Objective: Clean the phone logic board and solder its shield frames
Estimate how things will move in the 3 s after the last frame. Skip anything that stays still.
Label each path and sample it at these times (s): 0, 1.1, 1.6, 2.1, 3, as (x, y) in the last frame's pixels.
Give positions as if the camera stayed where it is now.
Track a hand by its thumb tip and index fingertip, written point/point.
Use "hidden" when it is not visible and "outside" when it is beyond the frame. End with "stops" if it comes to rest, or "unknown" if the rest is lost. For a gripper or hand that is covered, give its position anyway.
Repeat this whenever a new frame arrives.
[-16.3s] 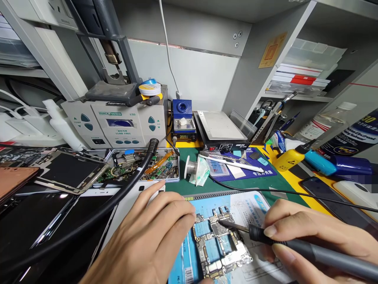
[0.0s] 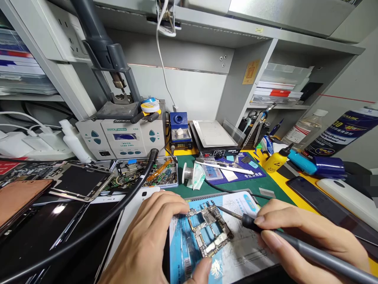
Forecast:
grey-handled soldering iron: (282, 237) hidden (264, 251) (265, 252) hidden
left hand: (189, 245)/(190, 214) (190, 245)/(193, 220) (197, 245)/(195, 220) (190, 246)/(194, 220) (189, 248)/(194, 223)

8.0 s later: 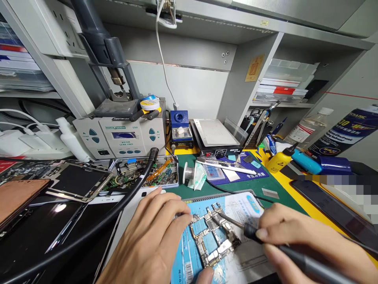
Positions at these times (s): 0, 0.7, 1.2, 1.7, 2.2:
grey-handled soldering iron: (282, 248) (286, 200) (285, 233) (281, 237) (277, 252)
left hand: (202, 246)/(198, 219) (194, 250)/(198, 226) (194, 246)/(197, 222) (197, 245)/(199, 219) (197, 242)/(199, 214)
right hand: (262, 231)/(265, 236) (266, 192)/(263, 203) (260, 226)/(258, 227) (261, 228)/(256, 234) (260, 242)/(257, 246)

